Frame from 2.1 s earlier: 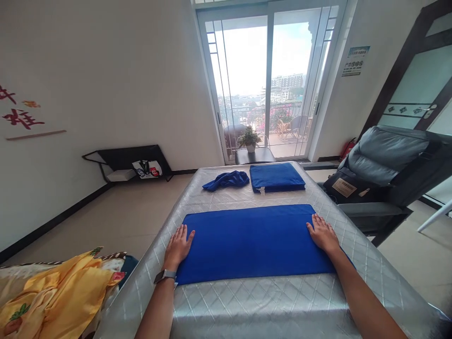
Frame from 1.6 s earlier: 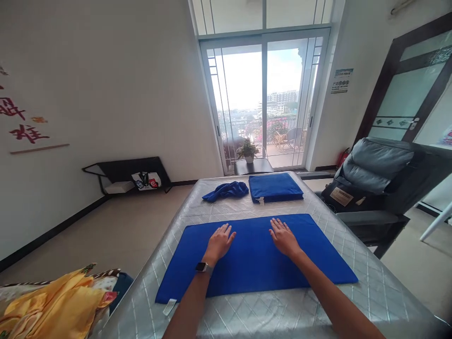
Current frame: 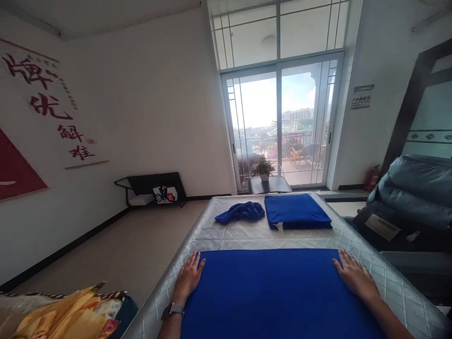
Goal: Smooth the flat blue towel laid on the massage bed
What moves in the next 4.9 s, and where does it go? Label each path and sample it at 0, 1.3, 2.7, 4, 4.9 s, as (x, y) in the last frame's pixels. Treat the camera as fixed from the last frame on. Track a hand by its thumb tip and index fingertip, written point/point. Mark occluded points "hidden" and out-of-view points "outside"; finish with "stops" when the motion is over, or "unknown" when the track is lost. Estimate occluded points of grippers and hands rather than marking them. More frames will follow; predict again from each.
left hand: (204, 260)/(199, 252) (264, 259)/(265, 250) (206, 258)/(203, 250) (268, 261)/(267, 249) (207, 256)/(202, 249)
right hand: (335, 262)/(337, 250) (265, 264)/(262, 249) (331, 258)/(334, 249) (267, 266)/(265, 251) (331, 259)/(335, 249)

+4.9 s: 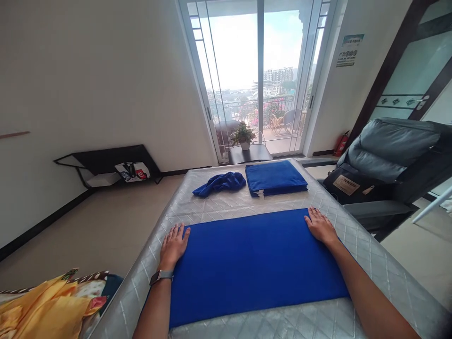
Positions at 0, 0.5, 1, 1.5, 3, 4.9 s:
left hand: (188, 232)/(182, 225) (188, 232)/(182, 225) (243, 238)/(240, 226) (250, 242)/(246, 229) (254, 275)/(248, 253) unknown
right hand: (306, 219)/(309, 210) (307, 218)/(309, 210) (259, 235)/(259, 222) (251, 242)/(251, 227) (257, 266)/(256, 246) (255, 262)/(254, 243)

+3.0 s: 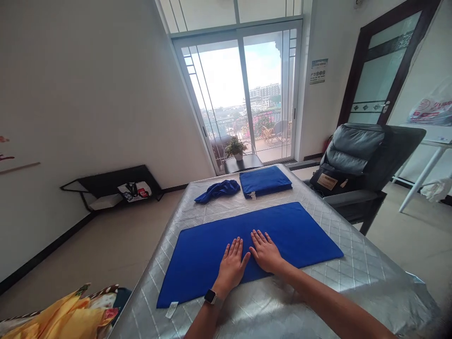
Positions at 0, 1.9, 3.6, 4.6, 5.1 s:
right hand: (251, 248)/(250, 235) (249, 246)/(248, 233) (310, 232)/(310, 221) (268, 217)/(268, 209) (292, 210)/(294, 203)

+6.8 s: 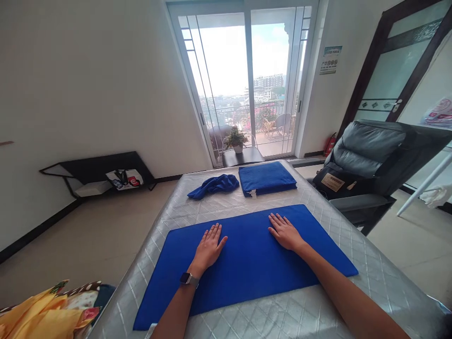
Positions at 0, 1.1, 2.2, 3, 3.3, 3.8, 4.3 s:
left hand: (226, 238)/(222, 225) (174, 239)/(181, 225) (197, 236)/(199, 212) (201, 235)/(202, 215) (201, 233)/(202, 217) (206, 235)/(208, 223) (221, 234)/(224, 230)
right hand: (269, 228)/(267, 216) (300, 212)/(297, 204) (296, 214)/(290, 210) (294, 214)/(290, 211) (294, 215)/(291, 208) (290, 216)/(286, 209) (237, 227)/(238, 216)

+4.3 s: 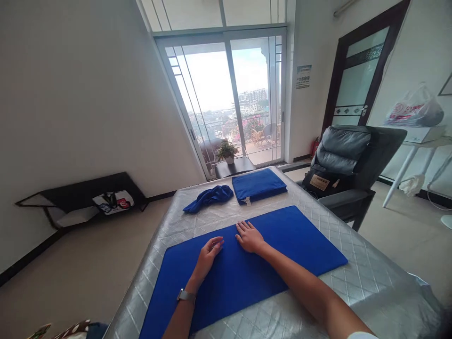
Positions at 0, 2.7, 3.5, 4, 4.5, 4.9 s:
right hand: (235, 236)/(235, 225) (289, 215)/(291, 207) (288, 215)/(290, 208) (288, 215)/(290, 208) (288, 215)/(290, 208) (262, 224)/(260, 216)

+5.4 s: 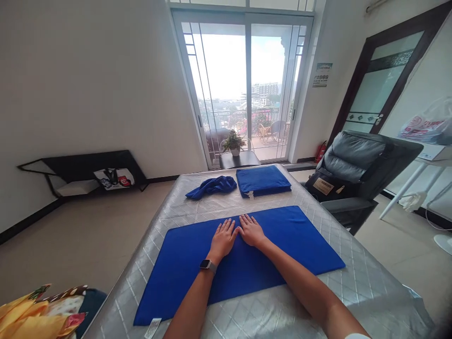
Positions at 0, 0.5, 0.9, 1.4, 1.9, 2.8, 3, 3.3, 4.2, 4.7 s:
left hand: (237, 231)/(237, 221) (191, 230)/(186, 224) (183, 232)/(177, 226) (235, 228)/(234, 219) (217, 229)/(216, 220) stops
right hand: (240, 228)/(240, 217) (289, 216)/(291, 208) (291, 214)/(294, 207) (261, 223)/(259, 214) (257, 222)/(258, 213) (294, 214)/(291, 207) (261, 222)/(259, 214) (226, 232)/(228, 220) (302, 218)/(301, 210) (236, 233)/(235, 222)

